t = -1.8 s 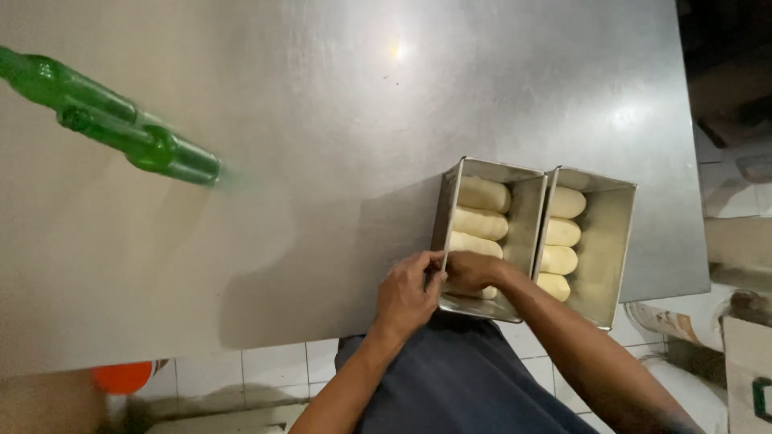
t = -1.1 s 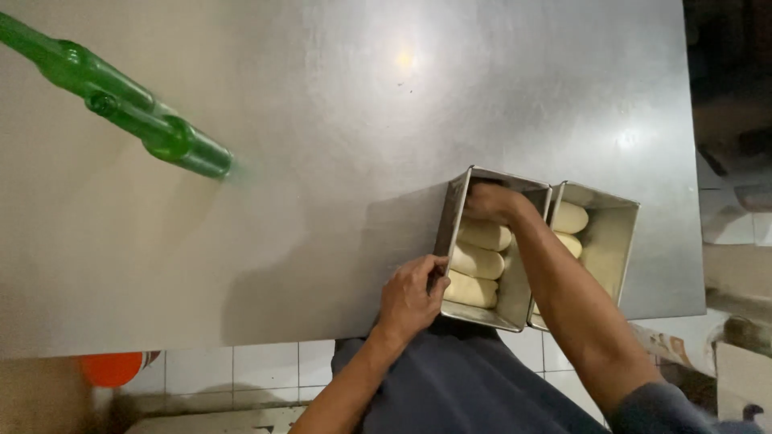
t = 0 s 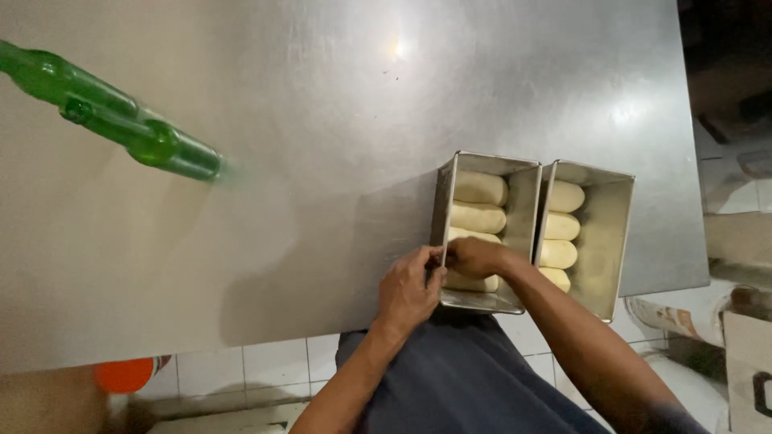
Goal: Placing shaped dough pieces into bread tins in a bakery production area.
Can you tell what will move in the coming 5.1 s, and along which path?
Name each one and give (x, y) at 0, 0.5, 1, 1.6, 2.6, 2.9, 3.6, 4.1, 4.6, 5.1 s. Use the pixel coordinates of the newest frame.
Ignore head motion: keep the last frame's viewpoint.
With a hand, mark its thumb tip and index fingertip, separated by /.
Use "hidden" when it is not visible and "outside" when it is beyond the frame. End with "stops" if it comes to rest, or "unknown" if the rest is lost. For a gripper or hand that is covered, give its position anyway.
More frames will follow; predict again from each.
metal loaf tin with dough rolls: (484, 231) (473, 239) (473, 243) (478, 252) (414, 240) (405, 239) (409, 237) (409, 233) (419, 235) (418, 236)
left hand: (444, 272)/(439, 256) (437, 277)/(430, 263) (439, 269)/(438, 239) (506, 226)/(519, 214) (385, 264)/(376, 261) (382, 266)/(373, 263) (387, 264)/(375, 260) (388, 259)/(375, 254) (394, 264)/(383, 259) (394, 270)/(383, 265)
right hand: (441, 264)/(435, 259) (443, 211)/(444, 206) (443, 251)/(446, 252) (495, 294)/(496, 307) (392, 206)/(388, 203) (386, 205)/(380, 194) (400, 257)/(402, 252) (421, 284)/(426, 280) (396, 259)/(393, 254) (401, 207)/(397, 200)

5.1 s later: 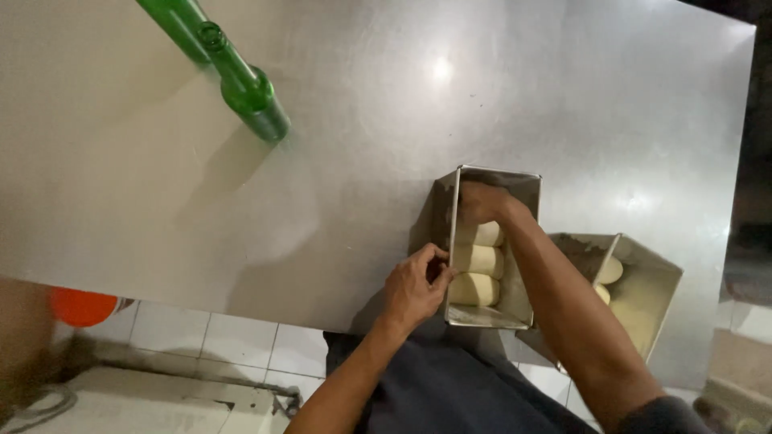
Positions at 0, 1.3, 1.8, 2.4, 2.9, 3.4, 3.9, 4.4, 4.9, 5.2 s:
metal loaf tin with dough rolls: (491, 246) (496, 240) (499, 245) (490, 254) (491, 255) (492, 248) (487, 262) (492, 266) (481, 248) (483, 243)
left hand: (456, 273)/(444, 264) (460, 262)/(448, 254) (459, 263)/(446, 253) (454, 272)/(444, 262) (456, 271)/(444, 264) (456, 269)/(441, 258) (452, 281)/(438, 258) (530, 250)/(537, 253) (438, 245)/(436, 230) (450, 262)/(440, 250)
right hand: (459, 213)/(457, 206) (474, 298)/(481, 300) (448, 272)/(448, 273) (457, 223)/(453, 218) (451, 253)/(450, 248) (449, 289)/(442, 277) (454, 232)/(457, 226) (464, 283)/(464, 282) (503, 226)/(499, 231) (451, 232)/(453, 230)

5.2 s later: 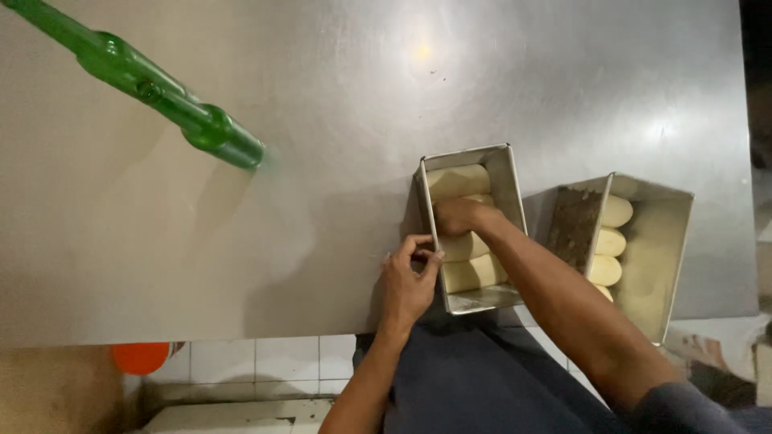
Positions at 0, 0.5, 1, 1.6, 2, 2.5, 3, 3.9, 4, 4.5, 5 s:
metal loaf tin with dough rolls: (473, 229) (480, 242) (476, 240) (475, 233) (480, 238) (485, 250) (477, 247) (474, 245) (472, 239) (475, 230) (480, 243)
left hand: (443, 252)/(432, 241) (447, 266)/(437, 256) (444, 259)/(433, 248) (446, 257)/(435, 248) (449, 257)/(437, 246) (450, 264)/(441, 252) (445, 265)/(436, 255) (438, 255)/(428, 248) (437, 253)/(426, 246) (439, 247)/(430, 239) (443, 256)/(433, 246)
right hand: (443, 222)/(445, 220) (440, 224)/(446, 217) (439, 261)/(438, 257) (464, 289)/(466, 285) (440, 286)/(431, 271) (442, 246)/(444, 240) (447, 206)/(447, 201) (467, 267)/(475, 263) (464, 277)/(472, 274) (441, 283)/(445, 282) (434, 259)/(430, 255)

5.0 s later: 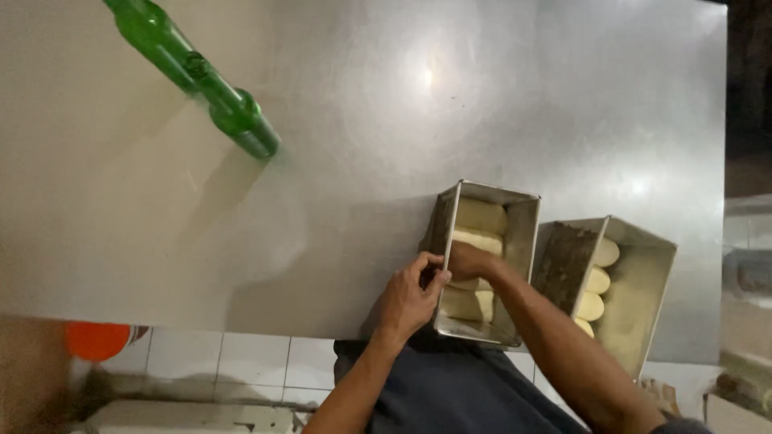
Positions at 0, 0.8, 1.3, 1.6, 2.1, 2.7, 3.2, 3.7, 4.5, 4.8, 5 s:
metal loaf tin with dough rolls: (484, 262) (478, 268) (472, 265) (455, 255) (466, 248) (464, 254) (460, 248) (459, 246) (463, 254) stops
left hand: (449, 272)/(438, 263) (448, 276)/(437, 263) (507, 245)/(520, 246) (444, 215)/(444, 207) (433, 271)/(424, 268) (434, 277)/(422, 273) (431, 273)/(417, 271) (431, 271)/(418, 268) (431, 280)/(418, 276) stops
right hand: (436, 276)/(432, 273) (443, 272)/(443, 266) (451, 274)/(450, 277) (476, 262)/(478, 267) (430, 232)/(430, 228) (428, 230)/(429, 226) (436, 283)/(437, 281) (450, 299)/(454, 298) (437, 226)/(431, 218) (441, 224)/(445, 225) (444, 247)/(454, 248)

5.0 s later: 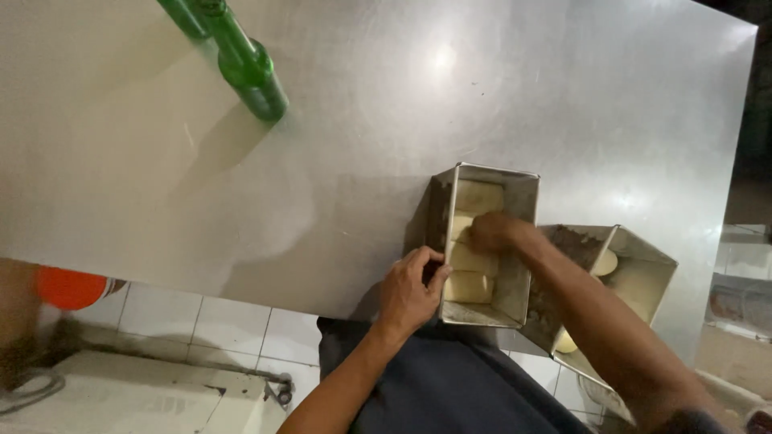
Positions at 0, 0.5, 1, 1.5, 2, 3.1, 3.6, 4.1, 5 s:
metal loaf tin with dough rolls: (485, 244) (486, 247) (487, 248) (483, 260) (426, 267) (430, 280) (433, 290) (430, 284) (443, 282)
left hand: (448, 266)/(436, 262) (451, 269)/(439, 264) (452, 270)/(440, 263) (436, 271)/(431, 248) (428, 238)/(450, 225) (391, 307)/(385, 304) (396, 310)/(390, 307) (392, 304)/(386, 301) (403, 309)/(397, 306)
right hand: (462, 236)/(471, 239) (476, 292)/(484, 291) (446, 273)/(446, 271) (455, 223)/(457, 215) (454, 325)/(456, 322) (400, 279)/(404, 275) (414, 233)/(410, 229) (432, 276)/(441, 273) (428, 231)/(435, 234)

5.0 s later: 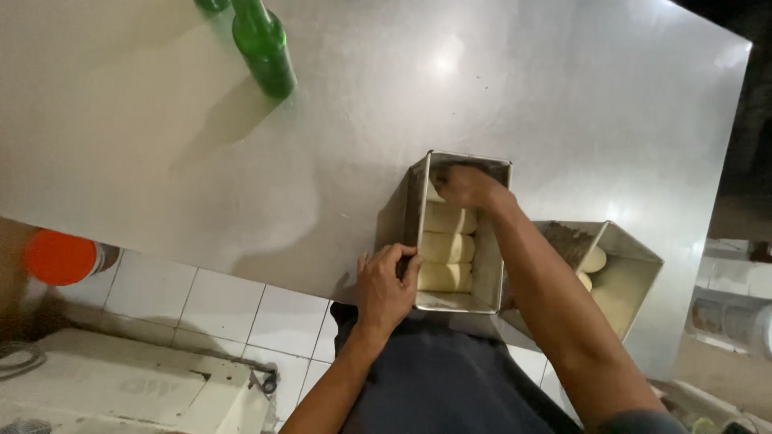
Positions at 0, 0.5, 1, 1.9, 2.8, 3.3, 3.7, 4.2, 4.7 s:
metal loaf tin with dough rolls: (460, 231) (493, 214) (504, 201) stops
metal loaf tin with dough rolls: (591, 289) (641, 287) (627, 280) (626, 280) (640, 273) (643, 281) (634, 292) (629, 289) (636, 279)
left hand: (419, 260)/(412, 258) (508, 262)/(501, 239) (576, 292)/(572, 277) (574, 290)/(566, 278) (580, 287)/(572, 274) (580, 294)/(573, 282) (577, 299)/(570, 285) (577, 296)/(569, 283) (577, 290)/(568, 277)
right hand: (438, 191)/(444, 195) (615, 261)/(612, 268) (551, 283)/(551, 280) (562, 274)/(560, 272) (540, 302)/(528, 292) (561, 262)/(554, 255) (563, 252)/(562, 251) (585, 275)/(583, 279) (554, 320)/(557, 325)

